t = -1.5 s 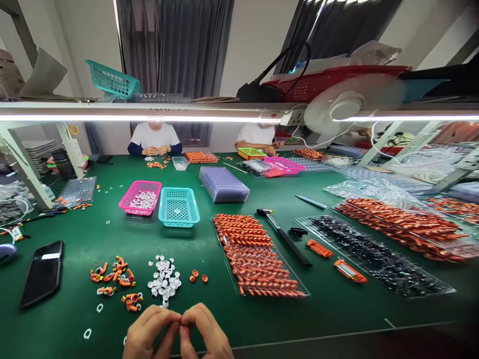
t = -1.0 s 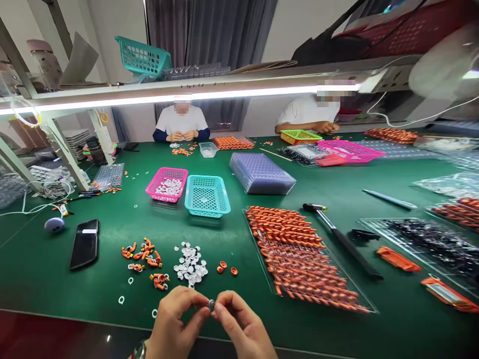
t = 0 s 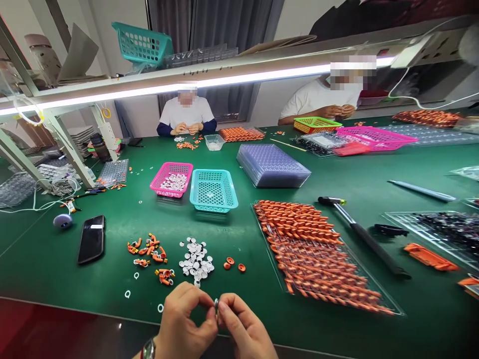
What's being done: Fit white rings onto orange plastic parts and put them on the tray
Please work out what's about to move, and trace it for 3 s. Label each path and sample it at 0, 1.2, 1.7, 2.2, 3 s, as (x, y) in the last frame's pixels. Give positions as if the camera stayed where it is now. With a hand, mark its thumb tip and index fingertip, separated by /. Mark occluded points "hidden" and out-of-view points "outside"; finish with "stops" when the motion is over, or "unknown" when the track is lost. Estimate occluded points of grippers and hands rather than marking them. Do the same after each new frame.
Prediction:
orange plastic part with white ring: (217, 307) (232, 324) (235, 340) (235, 343) (233, 346)
left hand: (207, 306)/(214, 314) (228, 318)/(225, 322) (234, 337)/(236, 340) (236, 340)/(237, 344) (234, 337)/(229, 349)

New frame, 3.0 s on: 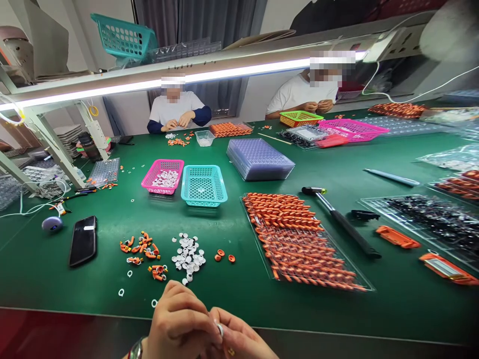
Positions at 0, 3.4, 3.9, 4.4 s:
orange plastic part with white ring: (222, 334) (213, 328) stops
left hand: (221, 326)/(217, 337) (205, 331)/(211, 324) (207, 336)/(210, 323) (206, 333)/(202, 323)

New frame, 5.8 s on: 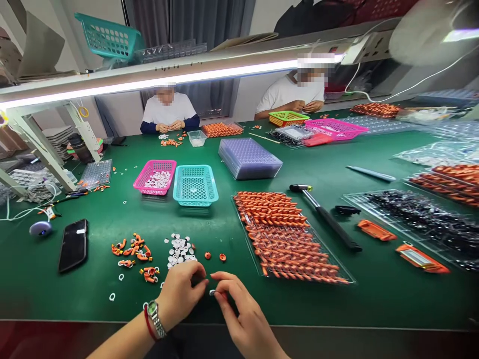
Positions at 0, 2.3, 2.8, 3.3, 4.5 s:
orange plastic part with white ring: (214, 293) hidden (216, 322) (214, 324) (210, 329)
small orange plastic cap: hidden (202, 299) (202, 318) (204, 319) (206, 324)
left hand: (203, 281)/(206, 283) (205, 314)/(206, 299) (214, 332)/(210, 317) (213, 331)/(212, 318) (211, 337)/(211, 326)

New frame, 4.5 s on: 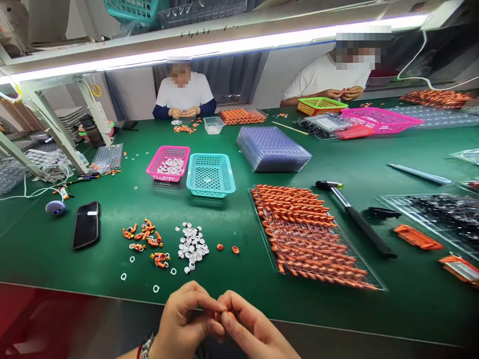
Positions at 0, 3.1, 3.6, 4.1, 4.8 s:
orange plastic part with white ring: (224, 317) (219, 328) (221, 330) (231, 323) (222, 309)
left hand: (225, 325)/(225, 314) (213, 320)/(216, 320) (217, 322)/(218, 323) (236, 331)/(219, 325) (223, 312)/(215, 311)

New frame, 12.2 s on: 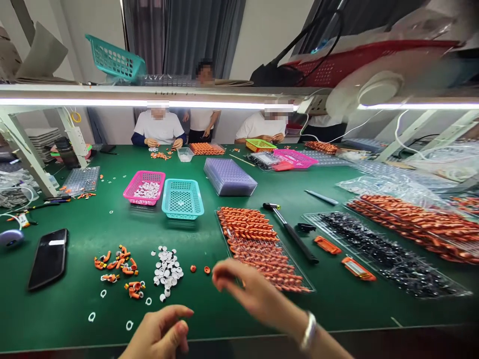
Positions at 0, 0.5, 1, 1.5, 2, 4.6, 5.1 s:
orange plastic part with yellow tab: hidden hidden hidden (139, 294) (132, 302) (139, 283) (146, 297)
orange plastic part with yellow tab: hidden hidden hidden hidden (108, 270) (122, 266) (140, 278)
left hand: (187, 322)/(196, 329) (142, 311)/(150, 317) (105, 262)/(108, 259) (99, 260)/(100, 257) (104, 266)/(109, 266) (131, 270)/(124, 278) (134, 286)/(137, 284)
right hand: (222, 280)/(217, 284) (228, 228)/(230, 230) (198, 259)/(193, 261) (200, 264)/(195, 267) (144, 302)/(128, 299) (137, 287)/(134, 281) (141, 303)/(141, 299)

